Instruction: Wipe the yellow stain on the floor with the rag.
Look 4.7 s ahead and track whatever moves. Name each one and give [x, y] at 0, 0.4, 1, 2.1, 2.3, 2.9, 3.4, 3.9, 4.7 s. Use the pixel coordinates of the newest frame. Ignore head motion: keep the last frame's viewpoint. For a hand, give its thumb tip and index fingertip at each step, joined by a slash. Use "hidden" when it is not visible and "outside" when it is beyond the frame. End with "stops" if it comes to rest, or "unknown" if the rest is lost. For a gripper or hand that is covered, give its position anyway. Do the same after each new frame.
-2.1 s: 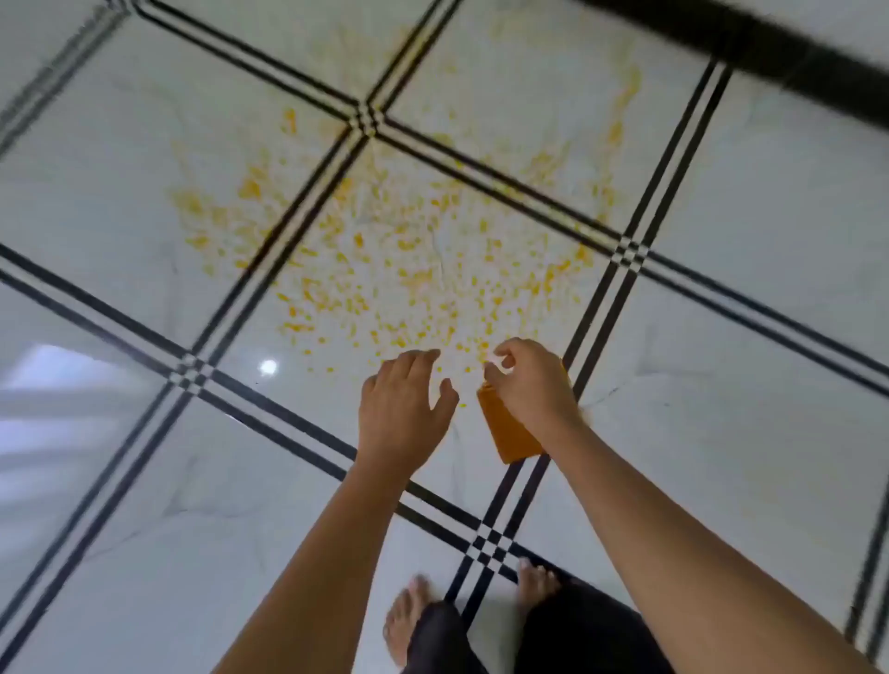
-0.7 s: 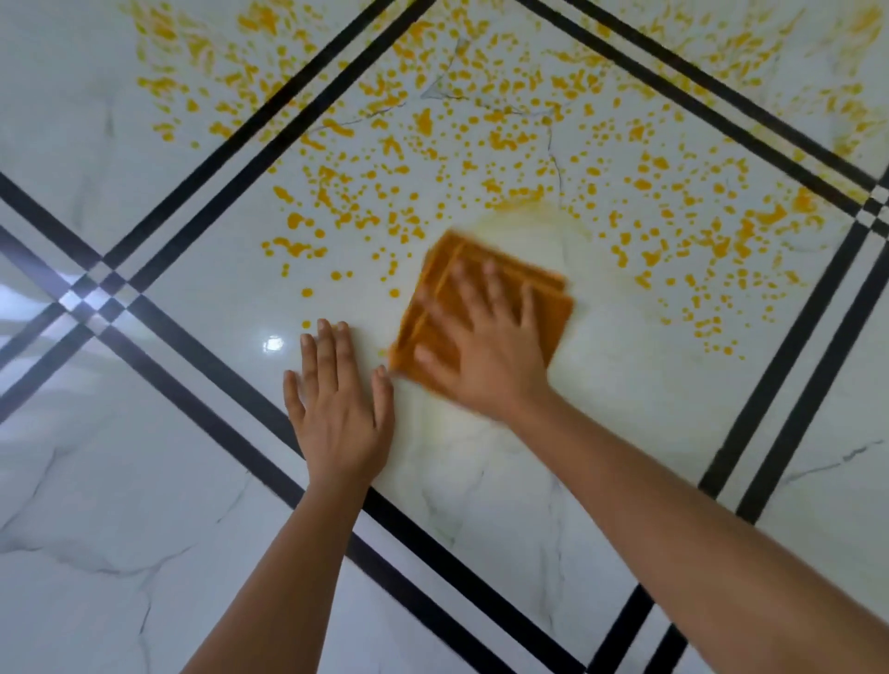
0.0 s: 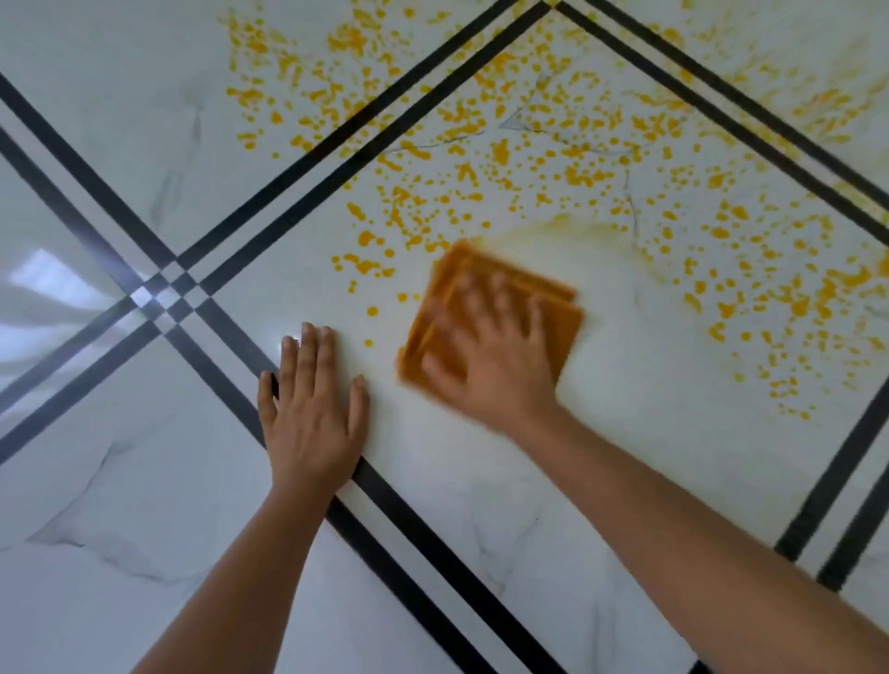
orange rag: [489, 331] [419, 365] [379, 260] [443, 295] [428, 356] [528, 359] [652, 279] [638, 277] [701, 331]
left hand: [357, 378]/[321, 327] [304, 371]/[263, 322] [301, 369]/[258, 324] [297, 370]/[252, 319] [299, 375]/[257, 320] [424, 353]/[390, 293] [556, 310]/[516, 253] [689, 243]/[607, 226] [768, 321]/[709, 264]
right hand: [432, 354]/[439, 299] [381, 412]/[354, 362] [330, 292]/[321, 246] [392, 311]/[388, 259] [398, 399]/[363, 350] [495, 401]/[468, 353] [595, 290]/[591, 238] [818, 244]/[758, 204] outside/[886, 270]

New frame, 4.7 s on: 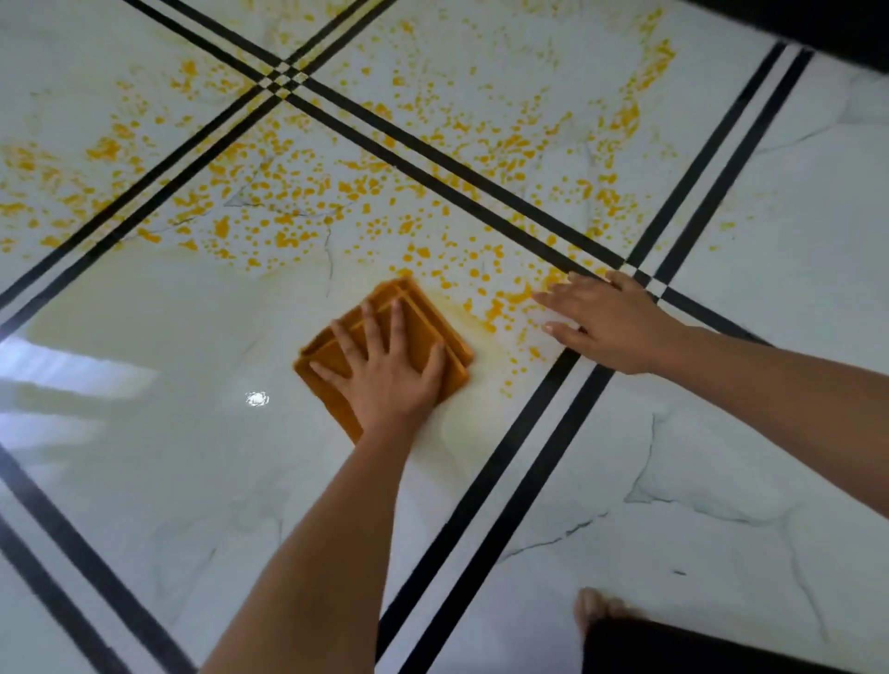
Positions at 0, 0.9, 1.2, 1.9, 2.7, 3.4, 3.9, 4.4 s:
orange rag: [385, 361] [531, 290] [579, 281] [679, 200] [748, 180] [676, 145] [625, 61] [625, 20]
left hand: [438, 345]/[393, 301] [584, 293]/[575, 243] [628, 296]/[634, 245] [742, 203]/[730, 157] [782, 208]/[802, 168] [729, 157]/[707, 121] [672, 64]/[656, 30] [669, 25]/outside
right hand: [549, 325]/[534, 289] [658, 271]/[658, 247] [708, 267]/[719, 247] [823, 213]/[837, 195] [816, 223]/[831, 205] [814, 202]/[828, 189] [719, 47]/[734, 34] [698, 42]/[712, 31]

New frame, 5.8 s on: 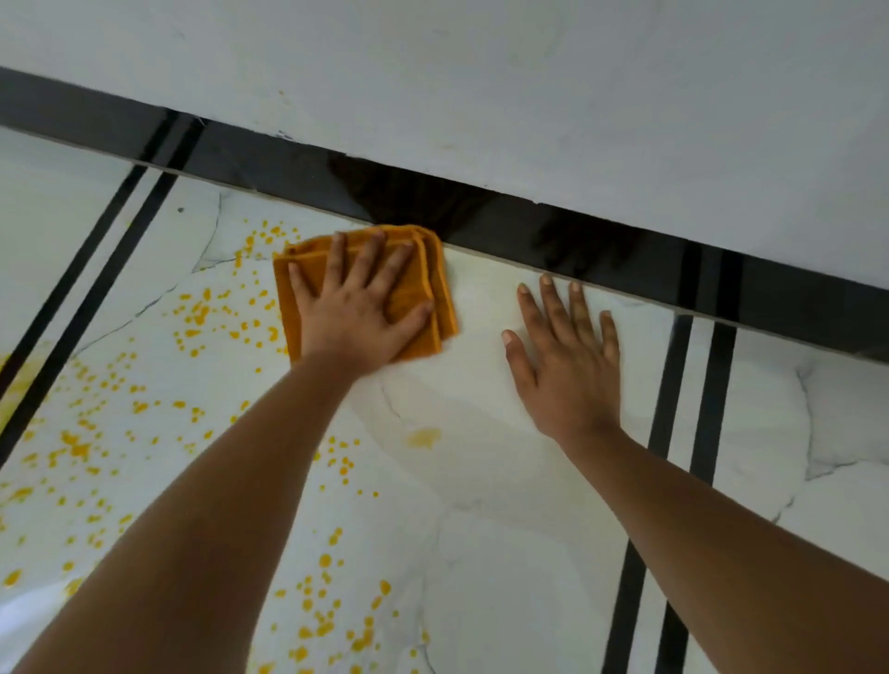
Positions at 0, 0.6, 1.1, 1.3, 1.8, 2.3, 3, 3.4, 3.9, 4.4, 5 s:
orange rag: [365, 296] [395, 346] [394, 525] [417, 636] outside outside outside outside outside outside outside
left hand: [427, 304]/[405, 241] [457, 345]/[430, 277] [461, 550]/[446, 457] [495, 658]/[465, 552] outside/[366, 669] outside outside outside outside outside outside
right hand: [511, 334]/[529, 286] [510, 339]/[526, 286] [550, 552]/[553, 457] [554, 640]/[550, 539] outside/[518, 653] outside outside outside outside outside outside

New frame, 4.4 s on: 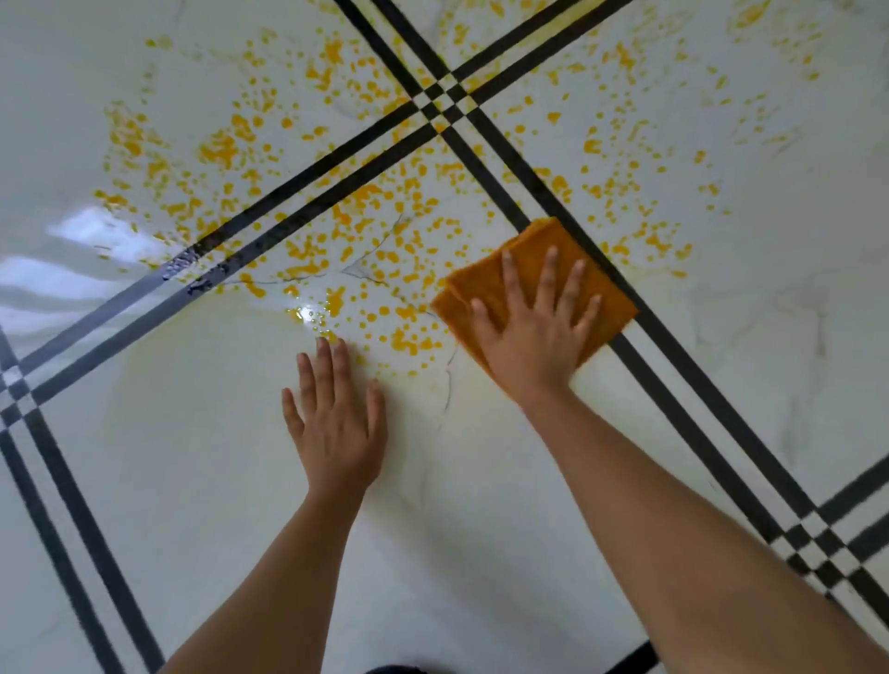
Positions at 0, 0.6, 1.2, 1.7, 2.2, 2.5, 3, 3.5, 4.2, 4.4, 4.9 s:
orange rag: [533, 306] [393, 297] [244, 275] [223, 253] [272, 277] [207, 300] [245, 313] [354, 353] [540, 234] [537, 245] [650, 199]
left hand: [371, 384]/[334, 344] [212, 359]/[165, 340] [220, 360]/[177, 346] [221, 357]/[172, 345] [214, 413]/[152, 393] [154, 436]/[99, 418] [177, 436]/[125, 409] [277, 410]/[239, 375] [444, 286]/[409, 240] [455, 279]/[420, 235] [511, 255]/[473, 212]
right hand: [475, 306]/[507, 259] [349, 325]/[345, 271] [229, 318]/[196, 285] [194, 288]/[179, 249] [230, 306]/[224, 260] [153, 332]/[148, 284] [211, 351]/[198, 313] [330, 388]/[302, 348] [502, 264]/[486, 219] [498, 267]/[488, 220] [607, 212]/[607, 167]

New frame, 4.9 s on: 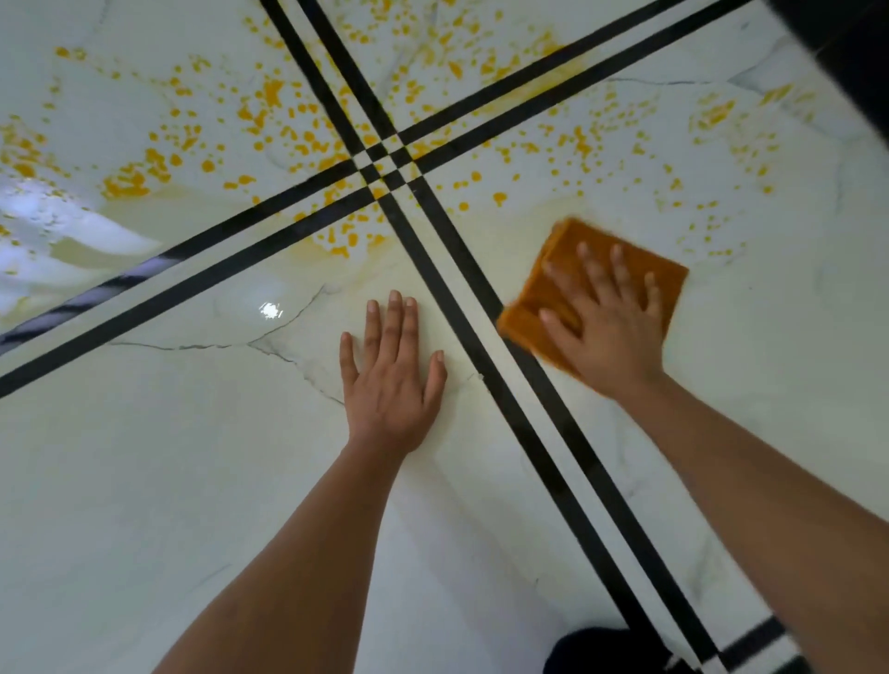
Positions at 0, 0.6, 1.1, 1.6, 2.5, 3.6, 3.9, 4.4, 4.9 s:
orange rag: [593, 303] [526, 305] [501, 298] [412, 239] [321, 270] [497, 237] [532, 183] [693, 229] [729, 110]
left hand: [436, 352]/[404, 295] [424, 357]/[391, 300] [420, 320]/[380, 272] [286, 300]/[237, 263] [287, 305]/[242, 272] [529, 226]/[500, 179] [568, 169]/[526, 126] [742, 241]/[709, 193] [780, 111]/[753, 58]
right hand: [548, 309]/[554, 259] [538, 253]/[521, 253] [478, 300]/[498, 244] [395, 251]/[388, 205] [316, 284]/[290, 244] [661, 257]/[672, 224] [727, 241]/[753, 211] [817, 201]/[846, 180] [822, 202]/[842, 184]

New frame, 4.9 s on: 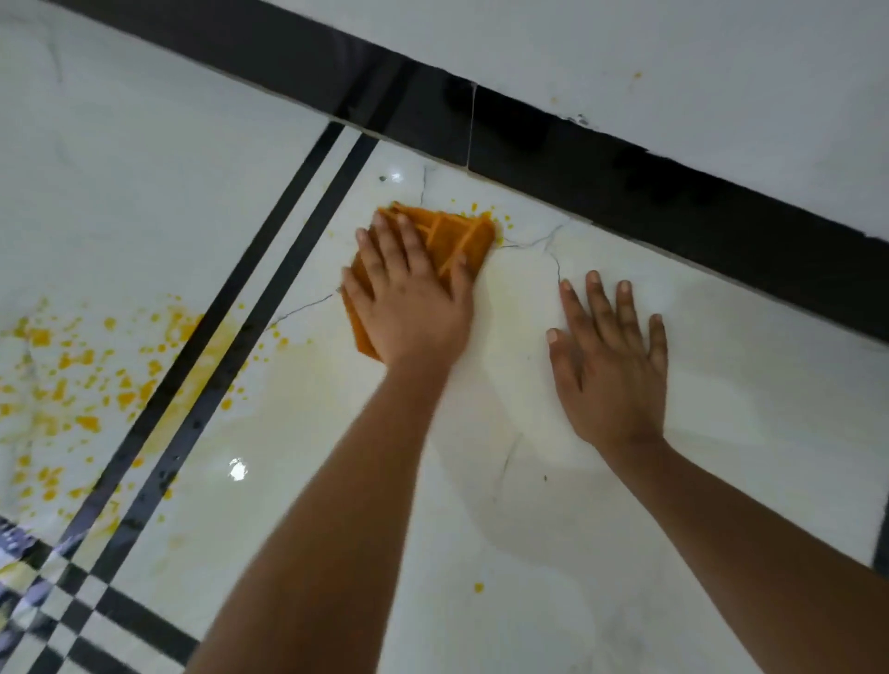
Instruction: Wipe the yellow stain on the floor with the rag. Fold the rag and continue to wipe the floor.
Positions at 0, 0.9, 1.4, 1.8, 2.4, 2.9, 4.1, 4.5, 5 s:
orange rag: [415, 275] [477, 260] [428, 323] [456, 546] [324, 560] [175, 516] [227, 351] [246, 387] hidden
left hand: [462, 257]/[405, 213] [530, 258]/[480, 195] [476, 321]/[418, 261] [508, 563]/[464, 474] [363, 535]/[285, 487] [201, 516]/[160, 440] [268, 349]/[240, 286] [226, 359]/[236, 340] unknown
right hand: [559, 332]/[572, 284] [554, 332]/[573, 284] [555, 336]/[574, 280] [554, 454]/[562, 390] [445, 566]/[447, 462] [314, 514]/[347, 418] [331, 404]/[369, 346] [291, 441]/[331, 370] unknown

